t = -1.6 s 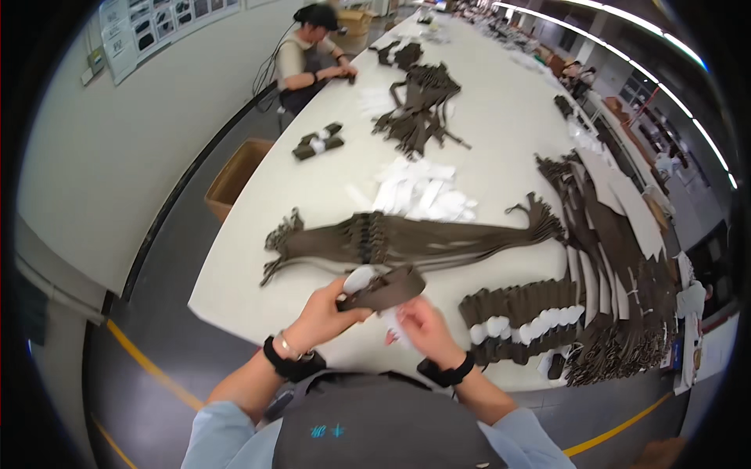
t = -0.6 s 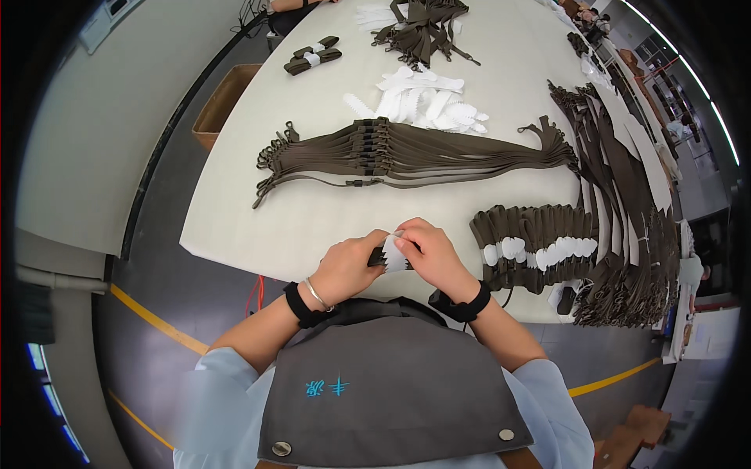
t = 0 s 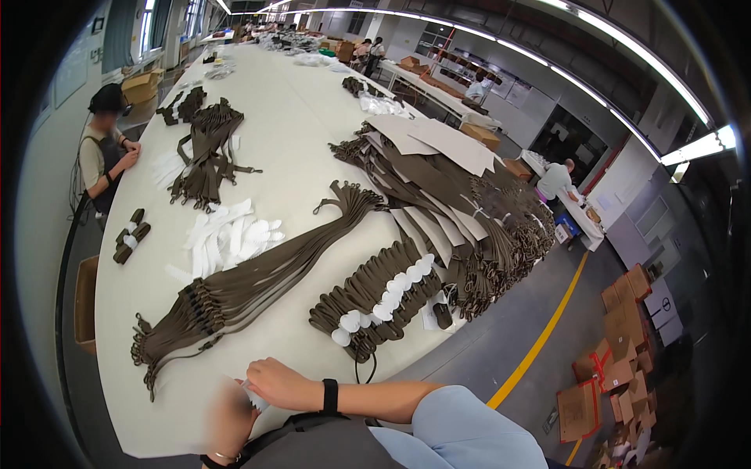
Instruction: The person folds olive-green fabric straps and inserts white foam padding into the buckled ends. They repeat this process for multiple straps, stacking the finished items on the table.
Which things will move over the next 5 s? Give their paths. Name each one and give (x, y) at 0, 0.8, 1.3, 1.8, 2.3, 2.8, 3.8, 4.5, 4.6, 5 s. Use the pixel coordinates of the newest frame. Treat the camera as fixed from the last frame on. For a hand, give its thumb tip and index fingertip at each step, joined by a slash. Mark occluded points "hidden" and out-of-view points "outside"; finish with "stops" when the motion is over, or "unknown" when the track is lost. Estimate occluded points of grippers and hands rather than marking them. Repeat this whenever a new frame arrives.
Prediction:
olive-green fabric strap: (251, 399) (270, 400) (262, 399) (261, 394) (258, 401) (262, 401) (259, 402) (261, 397) stops
left hand: (258, 412)/(241, 384) (266, 412)/(250, 390) (267, 412)/(258, 401) (263, 401)/(258, 393) (252, 379)/(253, 379) (251, 383)/(250, 383) (252, 383)/(253, 381) (250, 378)/(257, 382) (249, 376)/(258, 383) (250, 371)/(260, 375)
right hand: (251, 388)/(257, 382) (257, 386)/(263, 387) (252, 385)/(254, 384) (275, 403)/(271, 386) (276, 409)/(273, 389) (278, 409)/(267, 388) (276, 407)/(270, 389) (276, 400)/(269, 384) (277, 400)/(268, 384) (279, 395)/(268, 378)

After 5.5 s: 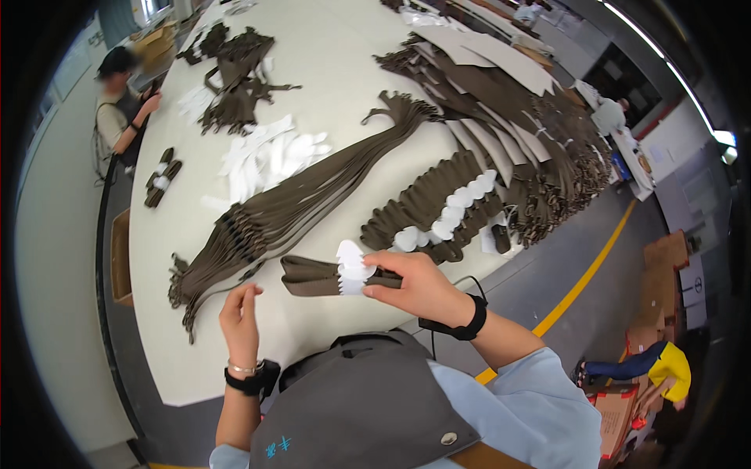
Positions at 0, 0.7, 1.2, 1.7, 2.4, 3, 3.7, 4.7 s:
olive-green fabric strap: (343, 277) (489, 191) (492, 194) (487, 190) stops
white foam strip: (352, 269) (490, 184) stops
olive-green fabric strap: (250, 273) (250, 273) (250, 273) (259, 277) (252, 264) (248, 311) (233, 330) (221, 259)
left hand: (252, 290)/(257, 288) (258, 300)/(265, 300) (249, 291)/(249, 288) (254, 291)/(249, 285) (230, 299)/(246, 271) (217, 350)/(254, 357) (218, 337)/(243, 357) (218, 362)/(232, 331)
right hand: (372, 291)/(368, 262) (481, 202)/(495, 191) (487, 206)/(501, 192) (450, 212)/(450, 200) (270, 242)/(241, 231) (263, 253)/(275, 243) (269, 331)/(228, 298) (251, 245)/(245, 235)

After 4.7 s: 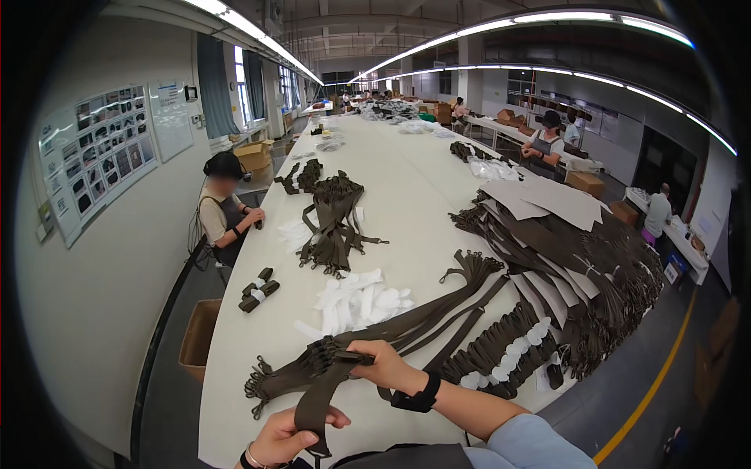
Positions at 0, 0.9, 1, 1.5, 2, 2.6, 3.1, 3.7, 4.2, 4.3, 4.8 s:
olive-green fabric strap: (332, 373) (332, 360) (330, 361) (327, 367) (327, 368) (328, 371) (324, 382) (342, 332) (329, 335) (307, 376) (337, 401)
left hand: (316, 434)/(333, 418) (311, 342)/(318, 317) (309, 343)/(317, 320) (308, 363)/(319, 342) (309, 366)/(317, 347) (292, 355)/(298, 335) (287, 352)/(299, 349) (334, 380)/(341, 352) (354, 383)/(360, 390) (340, 383)/(351, 389) (311, 422)/(332, 419)
right hand: (347, 370)/(343, 362) (340, 382)/(330, 388) (335, 389)/(330, 392) (330, 395)/(333, 395) (329, 395)/(343, 400) (327, 400)/(344, 409) (328, 414)/(340, 420) (335, 368)/(336, 375) (325, 362)/(324, 353) (324, 385)/(318, 359) (362, 389)/(362, 372)

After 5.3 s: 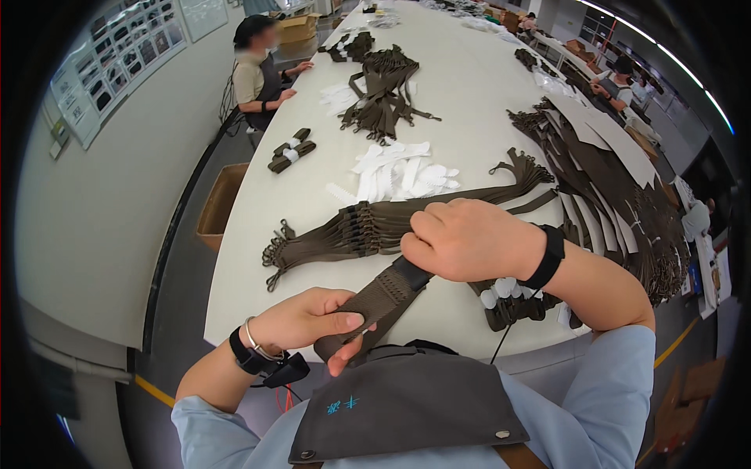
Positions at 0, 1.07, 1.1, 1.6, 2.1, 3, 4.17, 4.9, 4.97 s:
olive-green fabric strap: (393, 287) (387, 226) (386, 225) (427, 216) (358, 324) (387, 287) (365, 254) (463, 168) (462, 166)
left hand: (359, 315)/(368, 329) (376, 259)/(381, 265) (376, 256)/(382, 261) (404, 260)/(410, 261) (376, 233)/(399, 249) (387, 297)/(393, 305) (356, 199)/(365, 180) (428, 288)/(423, 247) (414, 285)/(410, 242)
right hand: (431, 249)/(432, 243) (427, 219)/(400, 172) (426, 222)/(415, 165) (430, 192)/(405, 212) (384, 286)/(367, 270) (423, 243)/(405, 233) (357, 304)/(369, 302) (432, 174)/(433, 189) (431, 174)/(438, 184)

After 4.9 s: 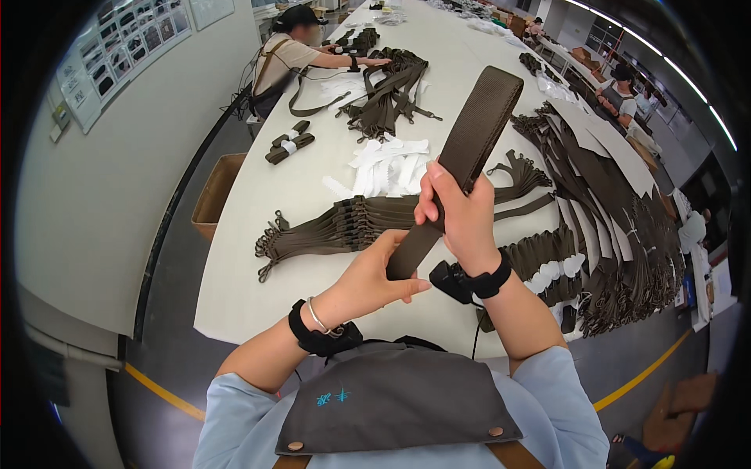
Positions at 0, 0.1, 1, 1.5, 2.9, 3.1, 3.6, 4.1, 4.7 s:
olive-green fabric strap: (462, 164) (461, 162) (404, 310) (360, 311) (361, 316) (362, 316) (351, 312) stops
left hand: (421, 284)/(418, 242) (407, 280)/(406, 236) (339, 347)/(346, 330) (336, 341)/(339, 324) (350, 319)/(356, 305) (352, 320)/(355, 306) (343, 339)/(342, 331) (342, 320)/(341, 301) (332, 322)/(324, 292)
right hand: (431, 168)/(431, 184) (430, 169)/(437, 179) (400, 320)/(412, 315) (360, 328)/(379, 313) (369, 324)/(371, 307) stops

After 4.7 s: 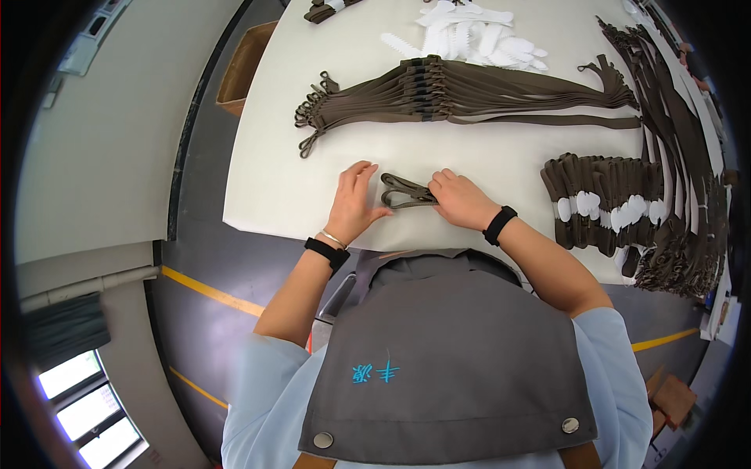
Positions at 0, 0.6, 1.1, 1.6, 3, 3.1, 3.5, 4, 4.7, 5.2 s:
olive-green fabric strap: (417, 193) (411, 195) (420, 194) (422, 195) (413, 193) (412, 193) (411, 192) (425, 191) (410, 187) (406, 170)
left hand: (389, 208)/(383, 171) (397, 206)/(397, 186) (408, 206)/(408, 198) (412, 203)/(410, 200) (394, 201)/(391, 187) (394, 200)/(391, 188) (393, 201)/(391, 189) (421, 203)/(417, 192) (410, 196)/(408, 183) (395, 188)/(391, 174)
right hand: (438, 208)/(437, 194) (438, 205)/(433, 190) (437, 203)/(431, 187) (437, 204)/(430, 186) (440, 202)/(442, 187) (441, 201)/(442, 187) (441, 201)/(442, 187) (435, 201)/(435, 186) (423, 198)/(421, 181) (460, 74)/(462, 74)

